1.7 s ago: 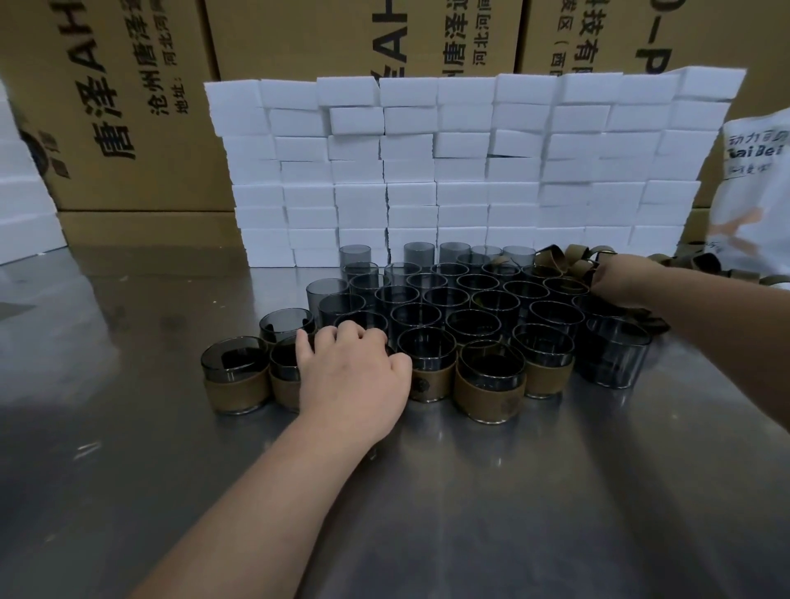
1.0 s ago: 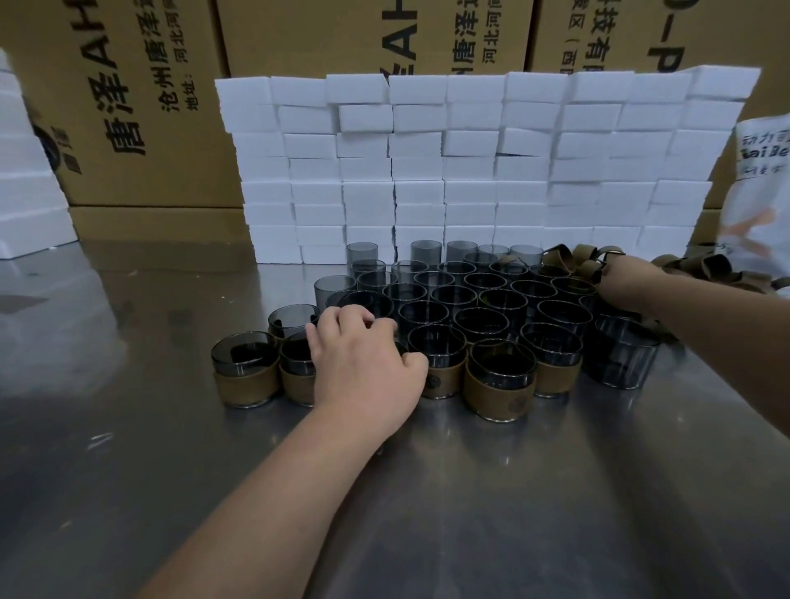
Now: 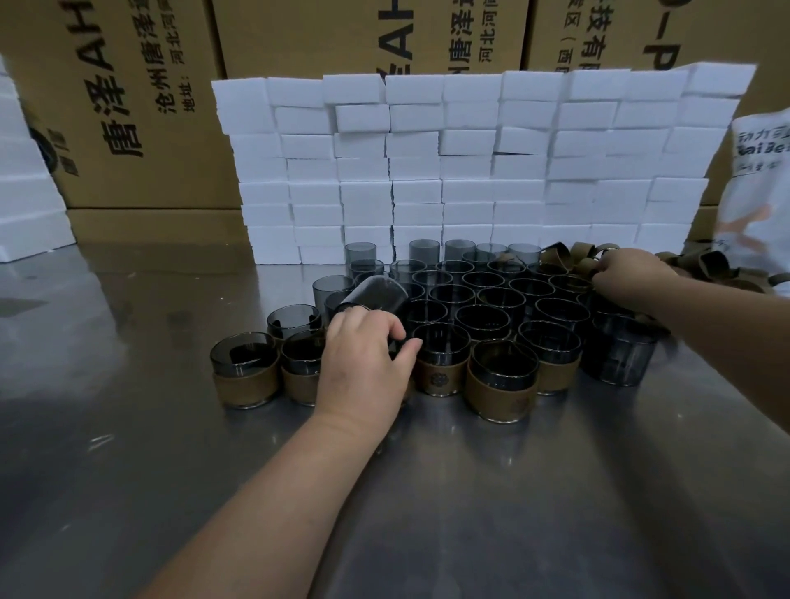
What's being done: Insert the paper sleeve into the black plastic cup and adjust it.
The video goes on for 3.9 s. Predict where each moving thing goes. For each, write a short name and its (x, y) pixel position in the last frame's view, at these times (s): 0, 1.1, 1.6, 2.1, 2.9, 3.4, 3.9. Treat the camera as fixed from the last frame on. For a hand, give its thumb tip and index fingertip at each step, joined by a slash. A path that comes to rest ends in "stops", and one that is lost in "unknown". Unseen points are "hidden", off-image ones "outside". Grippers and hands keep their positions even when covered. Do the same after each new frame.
smoky black cup: (374, 304) (390, 304) (407, 321) (410, 335) (419, 341) (419, 333) (452, 338)
brown paper sleeve: hidden hidden (611, 261) (594, 212) (461, 400) (476, 382) (491, 379)
left hand: (415, 338)/(399, 344) (391, 343)/(418, 287) (392, 333)/(394, 258) (431, 337)/(410, 300) (383, 309)/(399, 300) (364, 301)/(399, 290) (444, 308)/(445, 297)
right hand: (599, 278)/(594, 282) (597, 278)/(596, 280) (602, 284)/(620, 287) (608, 222)/(608, 224) (488, 388)/(454, 331) (494, 379)/(481, 306) (494, 378)/(473, 328)

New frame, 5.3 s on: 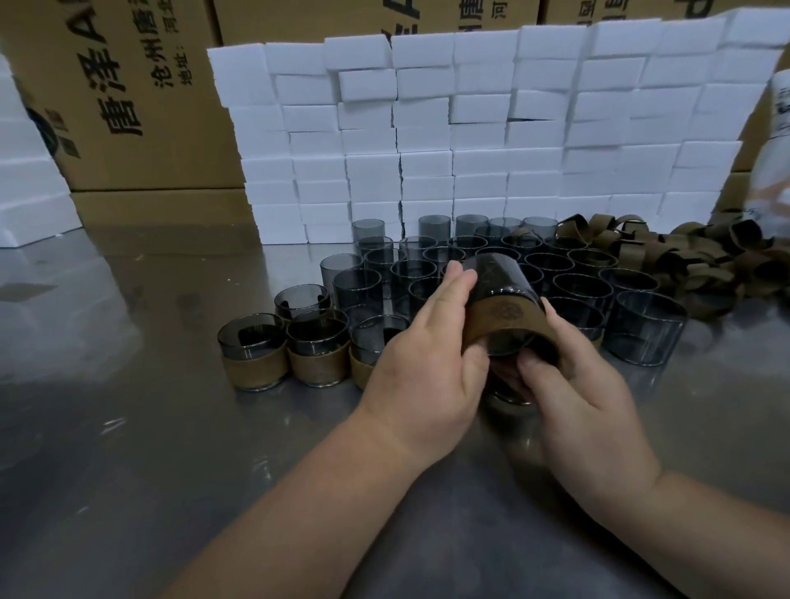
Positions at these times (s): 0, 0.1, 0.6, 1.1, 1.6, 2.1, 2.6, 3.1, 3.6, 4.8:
smoky black cup: (502, 305) (501, 309) (488, 317) (483, 321) (481, 316) (485, 328) (491, 336) (491, 339) (490, 342) (492, 331)
brown paper sleeve: (510, 331) (507, 330) (494, 318) (488, 313) (482, 314) (487, 319) (493, 326) stops
left hand: (477, 335)/(470, 259) (493, 324)/(469, 258) (490, 307)/(452, 272) (468, 295)/(449, 286) (450, 307)/(435, 248) (451, 303)/(468, 275) (460, 308)/(489, 281) (454, 306)/(481, 290) (447, 305)/(476, 301) (455, 319)/(477, 277)
right hand: (505, 351)/(512, 293) (507, 356)/(511, 298) (498, 348)/(494, 307) (520, 360)/(509, 316) (505, 369)/(516, 311) (556, 375)/(522, 282) (549, 344)/(501, 290) (542, 355)/(503, 295) (530, 358)/(511, 306) (539, 370)/(529, 290)

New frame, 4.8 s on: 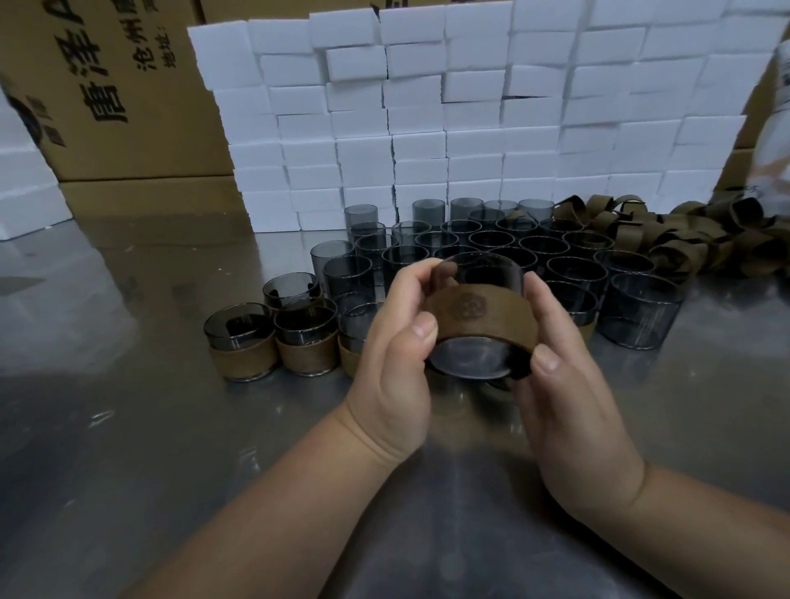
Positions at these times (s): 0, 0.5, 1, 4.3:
smoky black cup: (478, 317) (475, 323) (472, 329) (410, 241)
brown paper sleeve: (479, 316) (476, 328) (473, 339) (428, 261)

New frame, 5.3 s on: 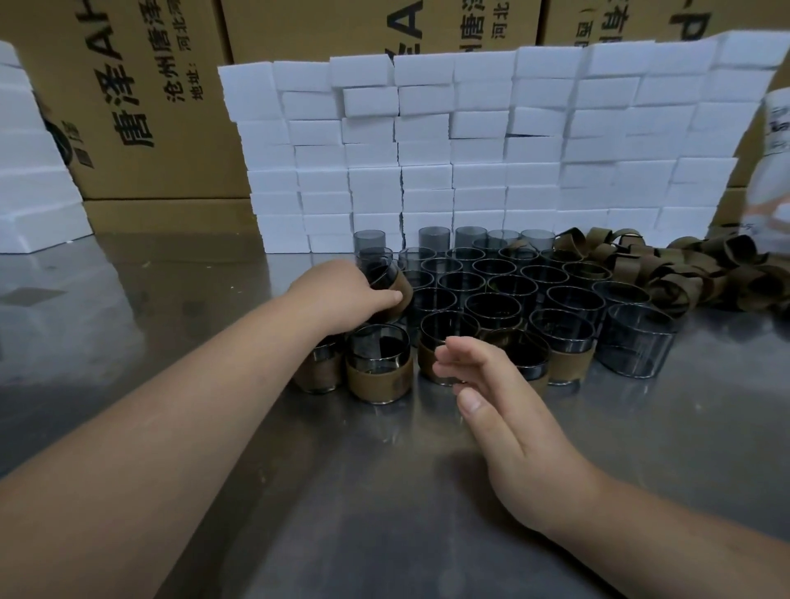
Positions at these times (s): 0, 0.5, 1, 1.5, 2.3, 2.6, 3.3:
smoky black cup: (380, 289) (364, 315) (379, 319) stops
brown paper sleeve: (393, 296) (365, 327) (378, 329) stops
smoky black cup: hidden (356, 287) (356, 287) (358, 289) (365, 241) (412, 216) (468, 327)
left hand: (398, 289)/(354, 312) (374, 310)/(350, 330) (395, 298)/(390, 299) (372, 286)/(364, 295) (347, 214)/(351, 205) (354, 186)/(372, 172) (484, 344)/(449, 275)
right hand: (456, 392)/(431, 349) (452, 396)/(425, 359) (448, 398)/(424, 357) (447, 402)/(423, 361) (446, 406)/(422, 362) (450, 400)/(430, 353) (485, 365)/(504, 294)

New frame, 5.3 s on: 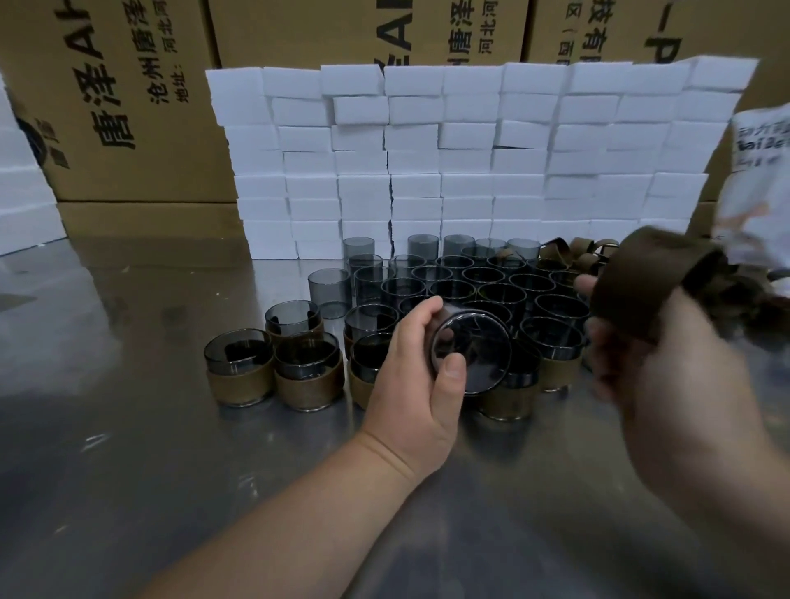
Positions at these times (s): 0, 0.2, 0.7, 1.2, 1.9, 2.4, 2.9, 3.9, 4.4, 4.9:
smoky black cup: (469, 348) (465, 342) (476, 338) (495, 338) (479, 340) (487, 336) (494, 340) (498, 350) (495, 353) (482, 360)
brown paper sleeve: (654, 282) (561, 348) (518, 385) (520, 373) (494, 380) (492, 368) (493, 356) (499, 347) (498, 344) (488, 353)
left hand: (472, 345)/(450, 299) (465, 340)/(449, 303) (473, 344)/(458, 299) (511, 373)/(464, 287) (486, 360)/(453, 298) (479, 343)/(451, 295) (478, 340)/(448, 290) (465, 339)/(445, 296) (484, 341)/(461, 307) (476, 344)/(476, 305)
right hand: (632, 278)/(574, 281) (551, 357)/(512, 349) (535, 385)/(485, 357) (538, 380)/(494, 371) (507, 411)/(491, 332) (495, 408)/(491, 331) (492, 406)/(499, 342) (498, 391)/(504, 349) (495, 393)/(500, 341) (489, 415)/(491, 353)

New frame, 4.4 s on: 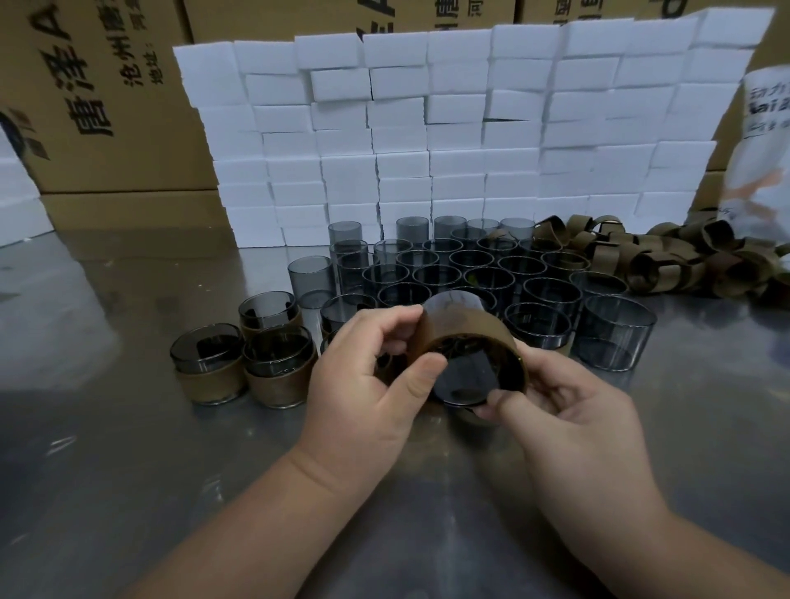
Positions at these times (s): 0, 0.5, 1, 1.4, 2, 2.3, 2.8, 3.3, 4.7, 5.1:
smoky black cup: (463, 348) (450, 356) (449, 358) (465, 363) (464, 369) (460, 370) (458, 375) (456, 377) (457, 386) (455, 386)
left hand: (443, 338)/(427, 299) (429, 345)/(444, 296) (432, 349)/(445, 323) (415, 349)/(446, 312) (435, 334)/(468, 334) (425, 336)/(455, 339) (419, 323)/(466, 338) (415, 323)/(465, 344) (427, 339)/(448, 366) (431, 338)/(455, 363)
right hand: (467, 390)/(470, 334) (462, 413)/(463, 347) (469, 436)/(462, 313) (520, 405)/(474, 326) (527, 374)/(450, 333) (522, 362)/(445, 330) (517, 364)/(440, 338) (514, 362)/(439, 338) (508, 376)/(441, 335) (496, 374)/(437, 333)

